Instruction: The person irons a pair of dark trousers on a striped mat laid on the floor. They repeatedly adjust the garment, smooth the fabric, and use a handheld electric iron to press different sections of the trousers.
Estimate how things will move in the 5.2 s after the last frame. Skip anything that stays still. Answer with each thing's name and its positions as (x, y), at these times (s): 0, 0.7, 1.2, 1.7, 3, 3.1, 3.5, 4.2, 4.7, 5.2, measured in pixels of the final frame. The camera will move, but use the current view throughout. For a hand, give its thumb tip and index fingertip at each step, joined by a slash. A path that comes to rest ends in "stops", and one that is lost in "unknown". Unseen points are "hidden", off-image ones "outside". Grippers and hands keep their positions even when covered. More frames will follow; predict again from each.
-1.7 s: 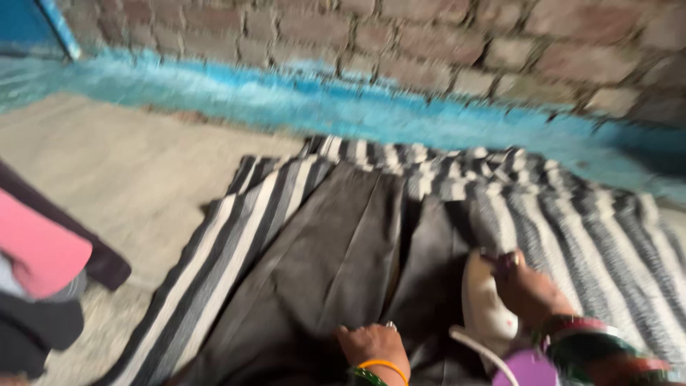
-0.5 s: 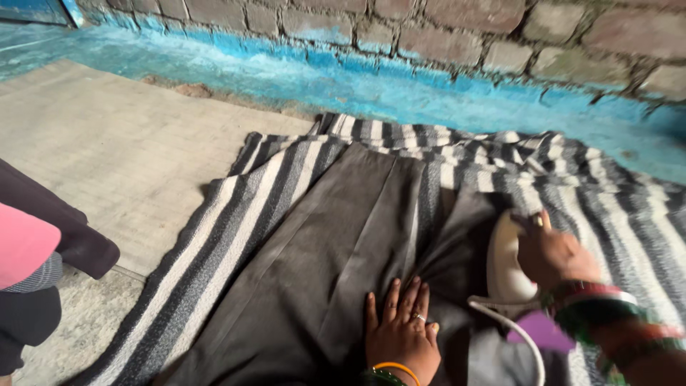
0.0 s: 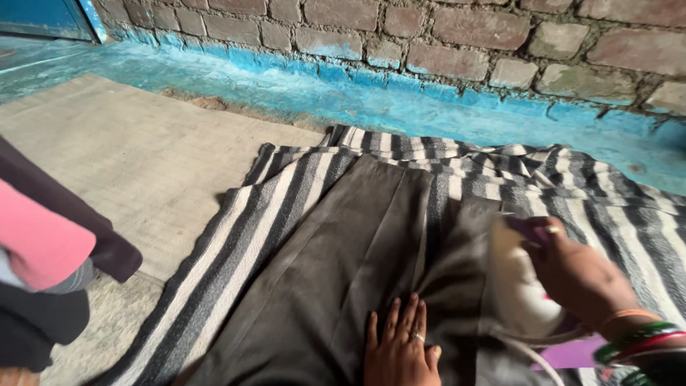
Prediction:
white and purple electric iron: (525, 287) (476, 284) (524, 288) (522, 248) (491, 242) (493, 250) (503, 302) (523, 328) (543, 280) (643, 379)
left hand: (434, 352)/(416, 308) (415, 306)/(412, 296) (444, 319)/(431, 298) (462, 318)/(447, 279) (448, 323)/(434, 287) (442, 329)/(427, 294) (446, 329)/(429, 290) (452, 327)/(436, 290) (461, 331)/(440, 290) (470, 357)/(441, 310)
right hand: (529, 256)/(537, 239) (479, 263)/(489, 234) (537, 273)/(535, 268) (528, 220)/(539, 203) (494, 209)/(489, 195) (493, 217)/(488, 202) (509, 262)/(511, 239) (529, 300)/(520, 272) (550, 251)/(543, 225) (650, 346)/(643, 320)

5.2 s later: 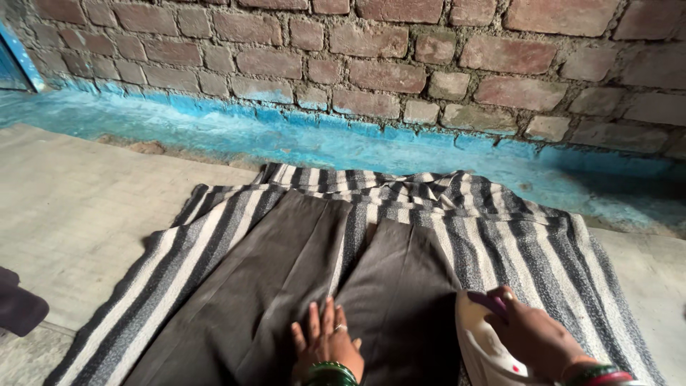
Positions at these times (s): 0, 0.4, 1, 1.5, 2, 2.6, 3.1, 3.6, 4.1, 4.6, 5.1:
white and purple electric iron: (493, 343) (401, 291) (399, 321) (507, 348) (575, 270) (592, 275) (576, 276) stops
dark grey trousers: (316, 295) (316, 295) (316, 295) (316, 295) (316, 295) (316, 295) (316, 295) (316, 317) (322, 304) (374, 284) (375, 267)
left hand: (357, 343)/(338, 306) (339, 320)/(318, 292) (332, 326)/(320, 304) (390, 341)/(384, 325) (551, 318)/(528, 310) (494, 318)/(477, 324) (395, 332)/(379, 319) (338, 345)/(323, 326) (327, 293)/(320, 293) (307, 190)/(296, 186) (316, 161)/(331, 134)
right hand: (487, 315)/(487, 295) (395, 263)/(401, 237) (385, 299)/(380, 265) (500, 311)/(490, 282) (572, 297)/(588, 303) (544, 309)/(562, 298) (454, 357)/(466, 347) (466, 366)/outside (451, 309)/(447, 311) (482, 206)/(489, 167) (499, 144)/(493, 106)

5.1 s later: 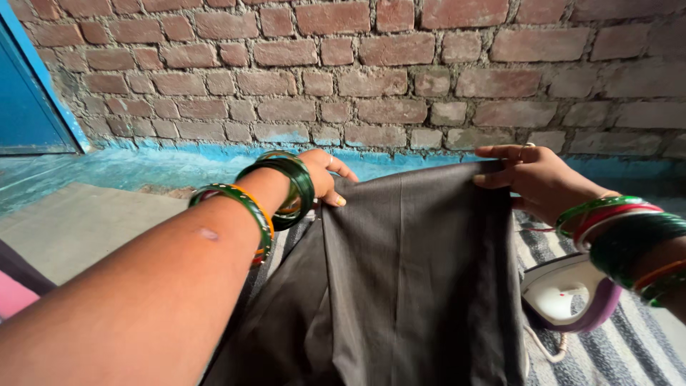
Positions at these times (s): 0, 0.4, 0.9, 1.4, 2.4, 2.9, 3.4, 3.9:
white and purple electric iron: (570, 294) (570, 294) (570, 294) (570, 294) (570, 294) (570, 294) (582, 276) (565, 307)
dark grey trousers: (397, 284) (400, 284) (342, 320) stops
left hand: (345, 202)/(355, 180) (341, 193)/(346, 195) (367, 238)/(366, 223) (404, 308)/(395, 274) outside/(506, 385) outside outside (490, 374)/(495, 362)
right hand: (481, 182)/(474, 154) (459, 200)/(463, 192) (439, 236)/(438, 229) (462, 320)/(454, 301) (501, 374)/(500, 371) outside (577, 303)/(598, 308) (538, 259)/(556, 279)

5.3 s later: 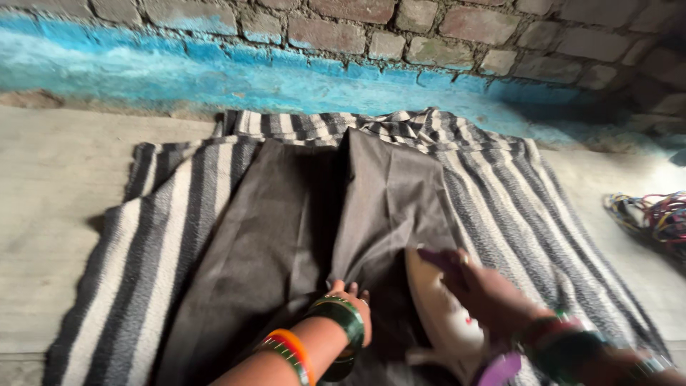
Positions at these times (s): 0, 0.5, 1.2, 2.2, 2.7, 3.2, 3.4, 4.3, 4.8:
white and purple electric iron: (450, 309) (432, 258) (396, 233) (417, 277) (433, 238) (474, 271) (493, 313) (399, 224) (403, 339)
left hand: (353, 331)/(358, 301) (358, 329)/(365, 285) (359, 327)/(337, 258) (335, 313)/(331, 259) (389, 263)/(375, 231) (387, 267)/(375, 235) (385, 277)/(374, 242) (341, 270)/(342, 250) (350, 294)/(339, 255)
right hand: (446, 282)/(435, 257) (428, 228)/(422, 211) (392, 207)/(395, 192) (421, 252)/(414, 230) (440, 211)/(451, 201) (481, 250)/(486, 234) (497, 304)/(484, 272) (397, 197)/(408, 184) (414, 333)/(413, 301)

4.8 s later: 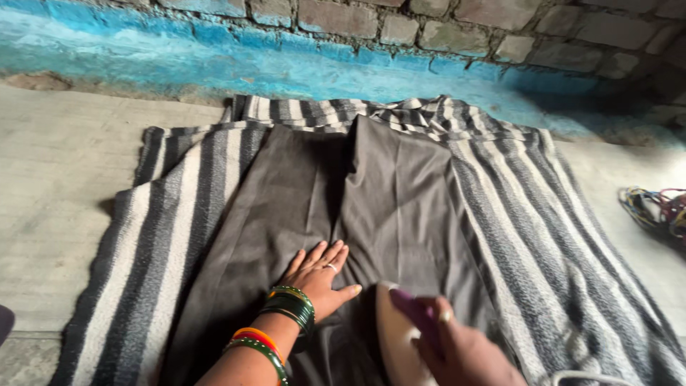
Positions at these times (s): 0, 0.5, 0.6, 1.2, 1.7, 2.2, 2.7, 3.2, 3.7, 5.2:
white and purple electric iron: (409, 338) (424, 307) (428, 329) (457, 251) (488, 326) (464, 232) (488, 313) (458, 312) outside (350, 305)
left hand: (353, 287)/(343, 246) (358, 284)/(352, 245) (354, 277)/(349, 244) (411, 264)/(398, 232) (410, 271)/(397, 234) (409, 269)/(395, 237) (404, 279)/(398, 241) (390, 297)/(390, 265) (377, 301)/(384, 270) (273, 384)/(276, 322)
right hand: (420, 330)/(420, 297) (424, 271)/(440, 247) (436, 297)/(446, 269) (460, 216)/(472, 208) (490, 312)/(496, 276) (464, 205)/(473, 192) (488, 291)/(496, 264) (456, 270)/(472, 252) (469, 352)/(478, 321) (347, 269)/(361, 243)

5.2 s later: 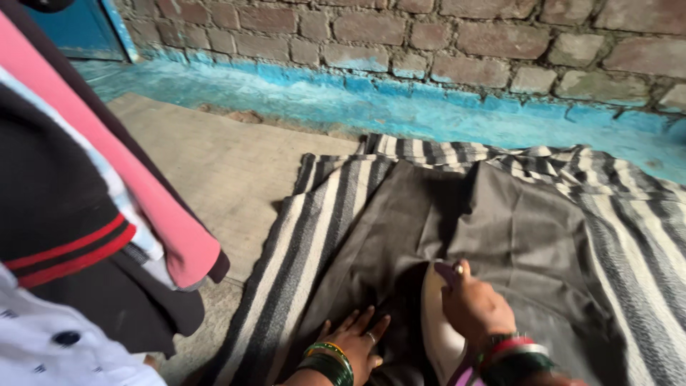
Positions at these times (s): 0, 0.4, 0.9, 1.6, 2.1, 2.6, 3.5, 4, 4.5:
white and purple electric iron: (448, 322) (454, 362) (453, 338) (668, 145) outside outside outside outside hidden
left hand: (377, 359)/(384, 314) (361, 343)/(379, 306) (363, 358)/(374, 329) outside/(670, 150) outside outside/(658, 304) outside (620, 276)/(592, 270) (374, 256)/(358, 241)
right hand: (450, 288)/(465, 270) (460, 344)/(474, 315) (457, 315)/(462, 295) (671, 151)/outside outside outside outside (638, 222)/(658, 200) (432, 242)/(429, 234)

